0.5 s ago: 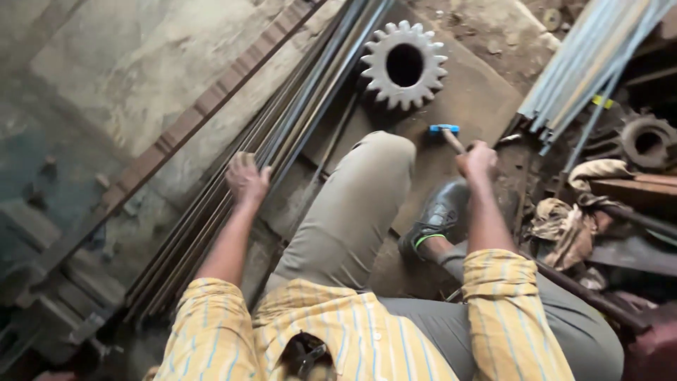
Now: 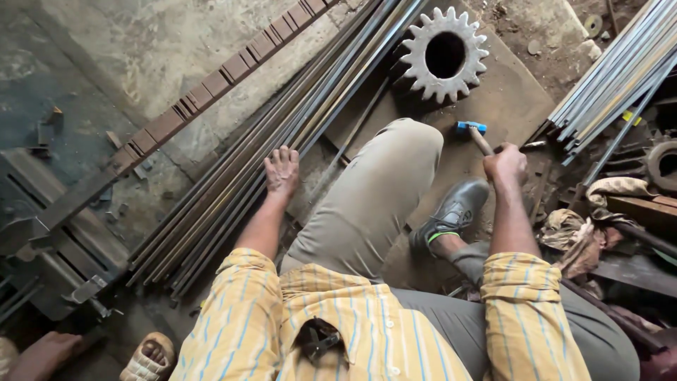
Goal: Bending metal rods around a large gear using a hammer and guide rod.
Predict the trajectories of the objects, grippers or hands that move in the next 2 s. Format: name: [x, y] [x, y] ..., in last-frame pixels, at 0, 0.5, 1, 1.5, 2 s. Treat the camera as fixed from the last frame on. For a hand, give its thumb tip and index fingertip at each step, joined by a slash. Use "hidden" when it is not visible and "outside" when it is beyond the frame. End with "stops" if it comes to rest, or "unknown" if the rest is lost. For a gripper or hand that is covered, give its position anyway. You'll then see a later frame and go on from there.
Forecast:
blue-headed hammer: [479, 139] [483, 141] [484, 145] [508, 117] [546, 43]
long silver metal rod: hidden [347, 104] [353, 100] [366, 133] [359, 147]
left hand: [292, 163]/[291, 154] [294, 174]/[291, 166] [293, 182]/[290, 187] [292, 219]/[294, 226] [277, 251]/[272, 250]
right hand: [493, 161]/[496, 152] [495, 161]/[499, 153] [494, 164]/[499, 158] [495, 140]/[506, 130] [517, 75]/[515, 68]

